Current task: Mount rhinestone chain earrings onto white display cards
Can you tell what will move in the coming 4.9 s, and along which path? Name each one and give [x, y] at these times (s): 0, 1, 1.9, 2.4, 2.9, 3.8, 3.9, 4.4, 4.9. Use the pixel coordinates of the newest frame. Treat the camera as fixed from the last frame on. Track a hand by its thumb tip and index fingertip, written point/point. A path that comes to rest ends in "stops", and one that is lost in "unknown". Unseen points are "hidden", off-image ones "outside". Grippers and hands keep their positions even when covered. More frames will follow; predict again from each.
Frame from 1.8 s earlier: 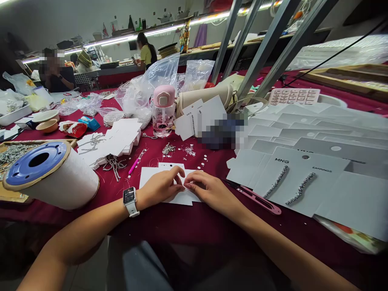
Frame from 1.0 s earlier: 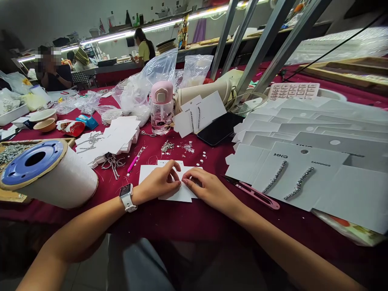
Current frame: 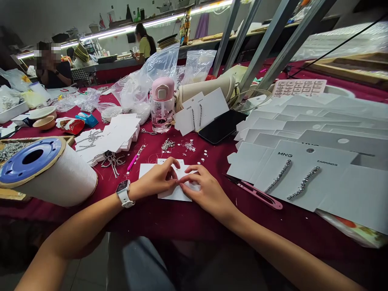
left hand: [180, 182]/[180, 171] [179, 182]/[182, 175] [177, 180]/[178, 174] [174, 181]/[178, 174] [174, 182]/[180, 179] [172, 182]/[177, 184] [172, 182]/[177, 183] [175, 182]/[176, 183] [175, 180]/[172, 181]
right hand: [181, 183]/[178, 184] [179, 183]/[179, 185] [179, 182]/[177, 183] [182, 182]/[182, 186] [186, 186]/[185, 190] [190, 194]/[189, 199] [190, 194]/[191, 200] [192, 186]/[190, 185] [245, 192]/[253, 191]

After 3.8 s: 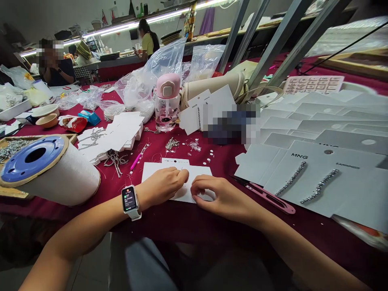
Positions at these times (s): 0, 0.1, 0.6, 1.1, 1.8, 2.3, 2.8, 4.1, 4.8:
pink thread snips: [268, 197] [268, 197] [268, 197] [264, 197] [263, 197] [223, 159] [223, 169] stops
white MNG card with rhinestone earrings: [310, 177] [310, 177] [310, 177] [310, 177] [320, 184] [317, 190] stops
left hand: [177, 182]/[182, 184] [177, 182]/[182, 183] [181, 183]/[181, 183] [180, 180]/[177, 181] [180, 179]/[178, 178] [183, 179]/[182, 177] [184, 178]/[179, 176] [183, 181]/[180, 179] [183, 183]/[181, 181]
right hand: [197, 195]/[195, 200] [197, 196]/[197, 202] [199, 187]/[196, 186] [255, 195]/[263, 194] [269, 201]/[260, 198] [221, 153]/[231, 173] [219, 158]/[222, 173] [195, 188]/[192, 192] [190, 188]/[190, 191]

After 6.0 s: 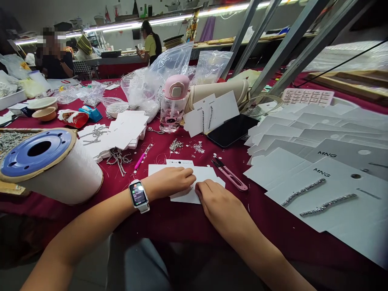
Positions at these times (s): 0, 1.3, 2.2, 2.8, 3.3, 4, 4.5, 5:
left hand: [191, 185]/[187, 183] [190, 186]/[185, 184] [189, 186]/[184, 184] [191, 186]/[185, 185] [189, 184]/[186, 185] [189, 182]/[185, 184] [179, 162]/[176, 163] [152, 146]/[148, 150]
right hand: [202, 189]/[200, 196] [205, 196]/[197, 191] [203, 192]/[195, 190] [209, 202]/[196, 196] [211, 204]/[199, 203] [209, 203]/[198, 204] unknown

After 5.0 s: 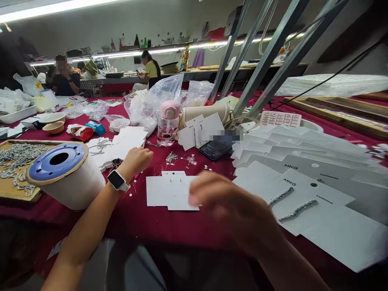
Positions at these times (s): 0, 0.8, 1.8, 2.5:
white earring display card: [180, 192] [181, 191] [187, 193] [202, 156]
left hand: [151, 158]/[148, 161] [171, 201]/[158, 182] [182, 211]/[168, 198] [187, 168]/[178, 168]

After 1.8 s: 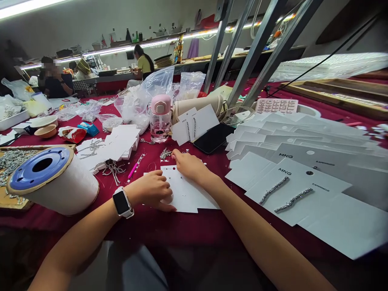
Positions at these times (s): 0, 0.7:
white earring display card: [179, 190] [191, 152]
left hand: [174, 209]/[161, 197] [176, 165]/[169, 166]
right hand: [177, 161]/[172, 159] [231, 120]/[218, 119]

